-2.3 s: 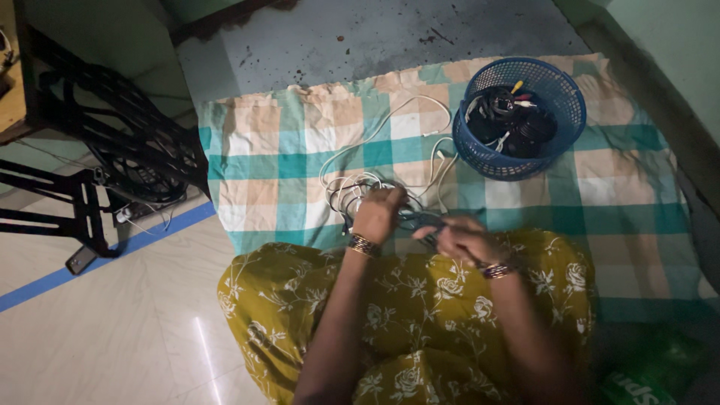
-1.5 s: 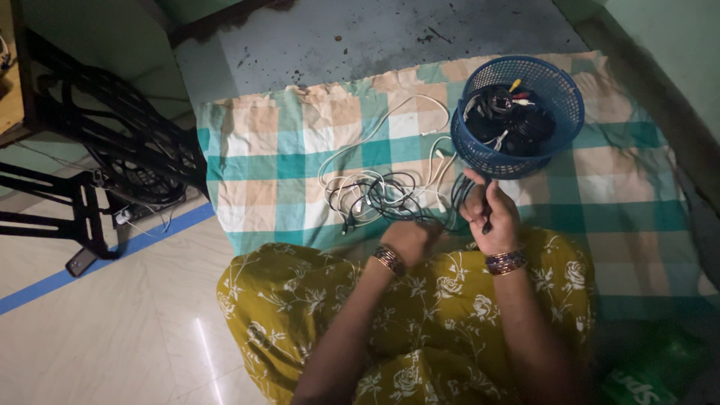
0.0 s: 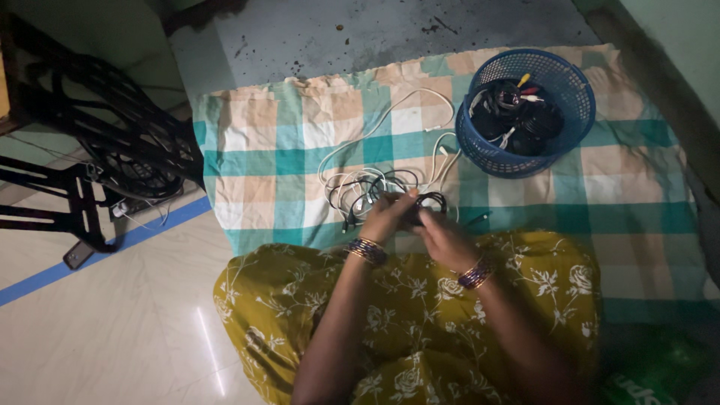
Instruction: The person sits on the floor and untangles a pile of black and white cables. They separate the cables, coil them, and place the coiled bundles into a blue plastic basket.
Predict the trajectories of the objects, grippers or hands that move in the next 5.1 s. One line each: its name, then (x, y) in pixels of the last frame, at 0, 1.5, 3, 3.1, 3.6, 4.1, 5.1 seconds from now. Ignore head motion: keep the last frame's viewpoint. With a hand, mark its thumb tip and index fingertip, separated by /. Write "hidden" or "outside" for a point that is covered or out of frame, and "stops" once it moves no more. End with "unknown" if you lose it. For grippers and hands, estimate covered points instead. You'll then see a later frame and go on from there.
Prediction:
coiled black cable: (428, 207) (428, 222) (400, 198) (401, 199) (427, 215) (415, 199) (417, 199)
left hand: (413, 190)/(415, 199) (426, 209)/(432, 205) (385, 177)/(385, 179) (375, 177)/(380, 185) (426, 215)/(426, 211) (398, 185)/(401, 190) (408, 188)/(407, 190)
right hand: (418, 229)/(421, 219) (441, 181)/(437, 178) (454, 183)/(452, 184) (481, 174)/(478, 173) (497, 168)/(501, 163) (433, 203)/(432, 195) (423, 201)/(421, 188)

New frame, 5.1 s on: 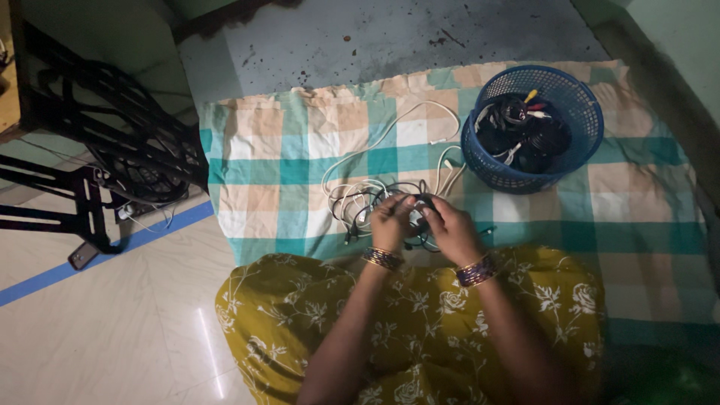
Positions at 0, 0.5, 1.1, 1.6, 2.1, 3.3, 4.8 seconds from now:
coiled black cable: (421, 209) (407, 204) (429, 222) (422, 214) (427, 213) (427, 217) (434, 221)
left hand: (412, 198)/(411, 199) (381, 188)/(382, 203) (437, 213)/(440, 209) (413, 197)/(411, 197) (414, 194)/(410, 198) (430, 214)/(424, 203) (424, 207)/(423, 209)
right hand: (426, 211)/(425, 198) (452, 198)/(444, 198) (447, 205)/(439, 193) (437, 207)/(433, 199) (427, 229)/(428, 208) (432, 205)/(433, 197) (432, 231)/(430, 206)

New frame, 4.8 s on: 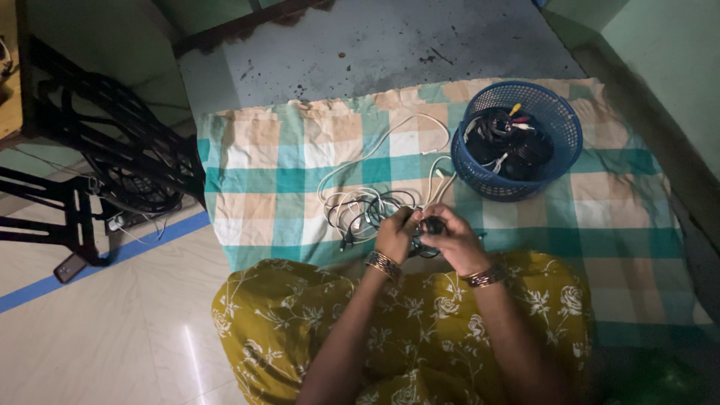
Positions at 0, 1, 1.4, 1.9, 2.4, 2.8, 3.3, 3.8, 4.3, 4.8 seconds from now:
coiled black cable: (429, 227) (433, 240) (429, 239) (433, 237) (427, 242) (421, 232) (411, 235) (419, 229) (417, 230) (426, 240)
left hand: (419, 213)/(417, 216) (435, 230)/(429, 228) (427, 219)/(424, 223) (442, 239)/(435, 215) (433, 226)/(422, 224) (413, 209)/(408, 222) (410, 212)/(411, 224) (422, 219)/(415, 216) (418, 223)/(416, 212) (426, 230)/(424, 220)
right hand: (426, 236)/(425, 213) (440, 221)/(432, 220) (439, 224)/(426, 227) (443, 222)/(431, 226) (433, 223)/(420, 234) (420, 234)/(421, 223) (416, 235)/(417, 223) (425, 221)/(428, 211) (427, 222)/(422, 211) (429, 220)/(435, 220)

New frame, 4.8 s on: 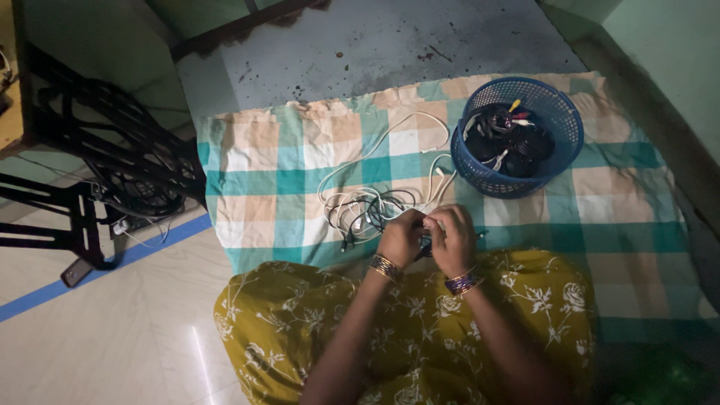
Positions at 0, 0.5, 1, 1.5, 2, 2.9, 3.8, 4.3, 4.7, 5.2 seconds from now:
coiled black cable: (425, 237) (424, 234) (420, 226) (418, 222) (422, 231) (520, 164) stops
thin black cable: (372, 209) (372, 209) (372, 209) (372, 209) (372, 209) (372, 209) (390, 217) (384, 223) (384, 217) (370, 214)
left hand: (426, 227)/(424, 217) (426, 225)/(421, 214) (422, 220)/(405, 200) (401, 201)/(406, 206) (421, 216)/(414, 210) (401, 208)/(407, 210) (352, 202)/(357, 202) (367, 210)/(372, 214) (389, 234)/(383, 235) (379, 212)/(376, 210)
right hand: (428, 217)/(434, 217) (427, 212)/(427, 214) (430, 214)/(424, 217) (430, 211)/(424, 216) (429, 222)/(429, 219) (537, 163)/(545, 158) (419, 233)/(415, 216) (419, 224)/(424, 209) (450, 191)/(445, 188) (445, 197)/(456, 175)

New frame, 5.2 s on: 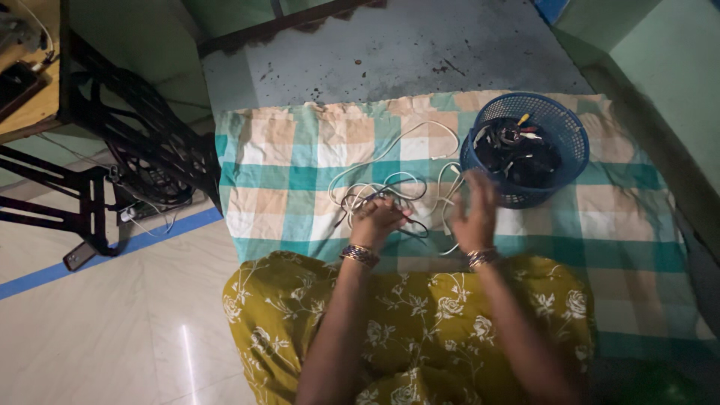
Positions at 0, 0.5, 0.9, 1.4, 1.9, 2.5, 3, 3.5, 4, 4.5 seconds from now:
thin black cable: (388, 202) (397, 203) (412, 205) (421, 202) (395, 205) (398, 205) (402, 204) (388, 195) (385, 186) (398, 207)
long white cable: (369, 194) (382, 195) (362, 196) (362, 196) (360, 199) (374, 197) (368, 194) (377, 204) (380, 205) (370, 196)
left hand: (391, 208)/(388, 206) (361, 184)/(365, 185) (390, 200)/(383, 181) (417, 217)/(418, 209) (385, 194)/(400, 194) (361, 185)/(374, 181) (394, 199)/(392, 201) (354, 191)/(357, 195) (348, 192)/(351, 197) (393, 199)/(393, 203)
right hand: (455, 197)/(467, 176) (419, 212)/(420, 210) (435, 193)/(431, 188) (458, 185)/(454, 182) (405, 221)/(406, 204) (430, 215)/(428, 203) (440, 203)/(437, 197) (501, 186)/(495, 191) (481, 193)/(485, 183) (424, 217)/(418, 198)

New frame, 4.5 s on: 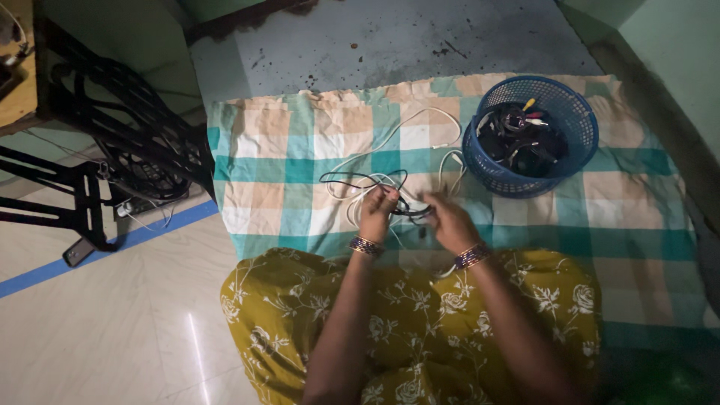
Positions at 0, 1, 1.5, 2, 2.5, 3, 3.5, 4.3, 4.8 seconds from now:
thin black cable: (398, 202) (402, 204) (403, 202) (402, 202) (410, 203) (415, 201) (407, 195) (411, 201) (423, 192)
long white cable: (369, 191) (371, 192) (379, 198) (375, 189) (380, 200) (375, 201) (377, 203) (378, 195) (377, 194)
left hand: (393, 193)/(393, 196) (393, 201)/(390, 190) (363, 196)/(360, 188) (388, 199)/(389, 193) (366, 193)/(363, 192) (351, 194)/(349, 197) (376, 193)/(378, 195) (380, 197)/(382, 195) (360, 186)/(359, 184)
right hand: (425, 212)/(420, 193) (442, 209)/(437, 203) (471, 198)/(471, 205) (426, 210)/(426, 202) (456, 203)/(450, 198) (501, 183)/(494, 185) (450, 194)/(454, 189) (440, 201)/(436, 196) (494, 181)/(492, 179)

